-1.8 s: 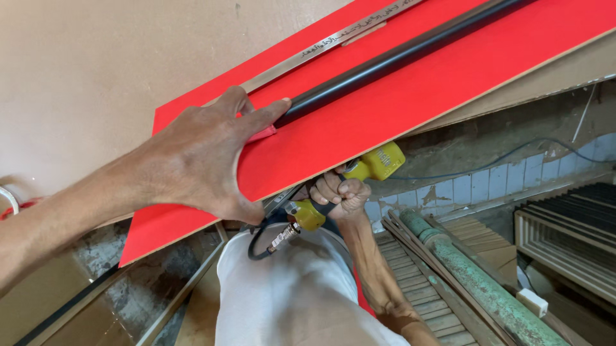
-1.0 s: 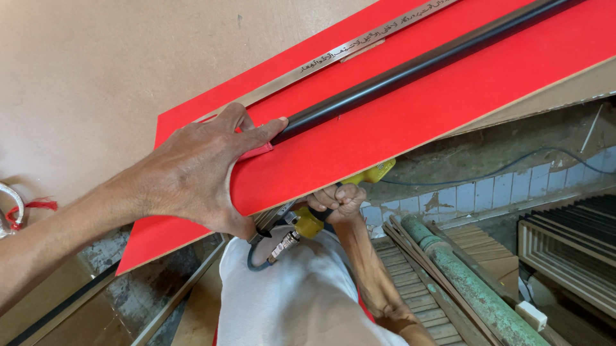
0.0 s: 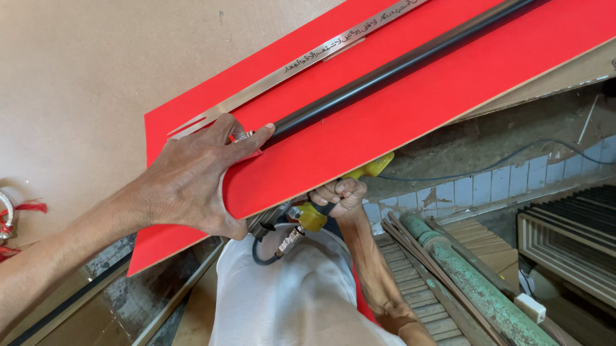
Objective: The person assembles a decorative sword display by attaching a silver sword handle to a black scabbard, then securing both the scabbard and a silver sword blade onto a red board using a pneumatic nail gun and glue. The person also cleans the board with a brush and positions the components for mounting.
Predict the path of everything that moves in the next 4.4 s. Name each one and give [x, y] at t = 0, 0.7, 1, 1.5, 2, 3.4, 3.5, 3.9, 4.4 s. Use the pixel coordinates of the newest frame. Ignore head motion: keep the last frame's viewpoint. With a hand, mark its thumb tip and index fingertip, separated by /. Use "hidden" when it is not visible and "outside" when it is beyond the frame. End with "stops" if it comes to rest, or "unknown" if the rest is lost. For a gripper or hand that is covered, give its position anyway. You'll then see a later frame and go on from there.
yellow pneumatic nail gun: [337, 188] [435, 214] [486, 251] [547, 232] outside outside stops
red board with mounted sword and scabbard: [366, 98] [360, 89] [355, 85] [349, 77] [368, 76] [351, 77] [345, 85] [335, 122] [420, 110]
left hand: [240, 227]/[268, 127] [287, 191]/[279, 132] [300, 147]/[305, 134] [297, 129]/[299, 120] [348, 114]/[350, 111] outside outside [383, 14]/[356, 18] [364, 78]/[343, 92]
right hand: [341, 187]/[351, 189] [437, 218]/[442, 206] [485, 254]/[494, 241] [539, 235]/[548, 220] outside [565, 16]/outside [562, 21]/outside [559, 42]/[607, 2] [597, 31]/[590, 21]

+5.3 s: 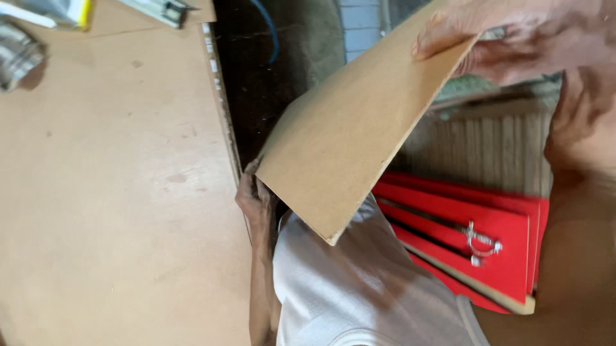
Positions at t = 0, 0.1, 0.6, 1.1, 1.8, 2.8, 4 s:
red board with mounted sword and scabbard: [351, 130] [350, 154] [376, 225] [389, 299] [409, 309] hidden hidden
left hand: [256, 174]/[255, 163] [261, 165]/[262, 153] [336, 217]/[338, 205] [335, 226]/[331, 224] [355, 268]/[353, 264] [347, 237]/[355, 235] [211, 199]/[206, 198]
right hand: [462, 112]/[456, 98] [473, 162]/[475, 150] [437, 265]/[444, 265] [445, 335]/[448, 339] outside [406, 267]/[399, 261] [257, 100]/[251, 101]

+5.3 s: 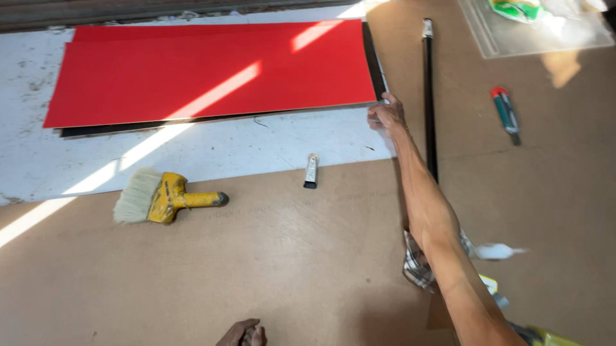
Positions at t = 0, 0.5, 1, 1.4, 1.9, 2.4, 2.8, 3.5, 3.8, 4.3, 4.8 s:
plain red board: [217, 75] [231, 80] [262, 79] [205, 231] outside outside [222, 307] [231, 320] [212, 323] [179, 342] [179, 342]
wide yellow brush: [168, 198] [168, 198] [168, 198] [168, 198] [168, 198] [168, 198] [168, 198] [168, 198] [168, 198] [168, 198] [183, 191]
left hand: [257, 322]/[252, 321] [262, 325]/[259, 321] [266, 301]/[264, 297] outside outside/[213, 344] outside/[197, 329] outside/[215, 317] outside outside outside [7, 330]/outside
right hand: [366, 107]/[379, 90] [339, 92]/[338, 92] [315, 120]/[315, 113] [277, 311]/[282, 304] outside outside outside outside [412, 313]/[411, 298] [266, 235]/[268, 210] [198, 198]/[197, 166]

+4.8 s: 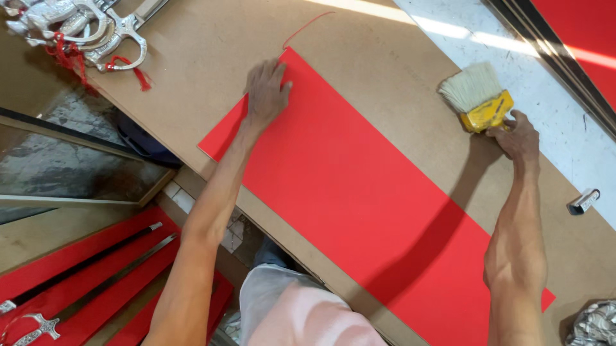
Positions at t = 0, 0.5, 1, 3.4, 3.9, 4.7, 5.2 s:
wide yellow brush: [486, 111] [448, 129] [395, 150] [383, 223] [260, 237] [359, 41] [390, 251]
thin red trimming strip: [306, 25] [307, 36] hidden hidden hidden outside outside
left hand: [293, 79]/[286, 56] [292, 60]/[293, 59] [247, 14]/outside [193, 123]/[192, 116] [203, 138]/[207, 122] [205, 118]/[228, 124] [155, 98]/[196, 111]
right hand: [480, 124]/[509, 101] [432, 173]/[438, 164] [375, 181]/[378, 178] [425, 250]/[428, 240] [304, 245]/[304, 235] [338, 45]/[343, 35] [392, 265]/[402, 262]

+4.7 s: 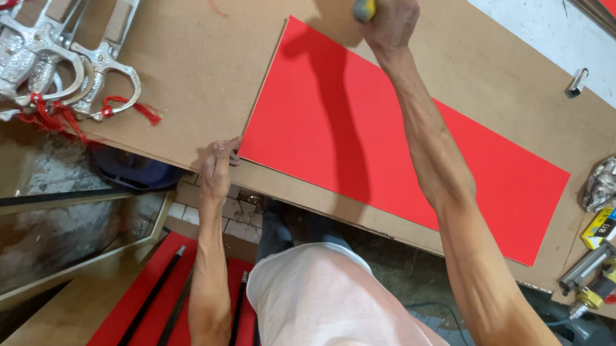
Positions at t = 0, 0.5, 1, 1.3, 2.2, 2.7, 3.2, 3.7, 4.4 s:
wide yellow brush: [364, 10] [424, 198] [305, 213] [507, 143] [487, 10] [487, 10] [487, 10] [487, 10] hidden
silver sword with red tassel: hidden hidden hidden hidden outside [158, 23] [235, 51] [483, 143] [502, 214]
left hand: [221, 141]/[239, 137] [160, 139]/[195, 135] [169, 123]/[187, 126] [196, 124]/[205, 122] [18, 44]/outside unknown
right hand: [337, 18]/[341, 6] [438, 209]/[446, 203] [351, 227]/[354, 215] [513, 144]/[526, 138] [457, 126]/[455, 118] [475, 193]/[474, 190] [413, 190]/[411, 187] [411, 265]/[422, 222] [472, 285]/[462, 277]

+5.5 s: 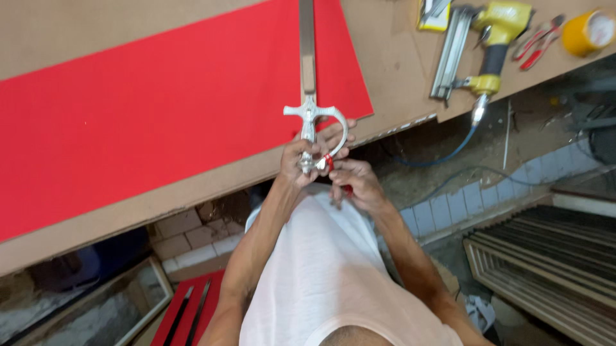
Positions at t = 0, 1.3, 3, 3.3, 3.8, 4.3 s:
silver sword with red tassel: [308, 67] [299, 79] [262, 86] [250, 87] [249, 100] [251, 105]
left hand: [315, 150]/[339, 118] [300, 174]/[284, 142] [237, 213]/[232, 179] [234, 201]/[234, 168] [236, 190]/[243, 160] [237, 194]/[243, 162]
right hand: [333, 174]/[325, 174] [296, 169]/[291, 142] outside [275, 78]/[268, 73] [251, 128]/[255, 127] [256, 133]/[261, 131]

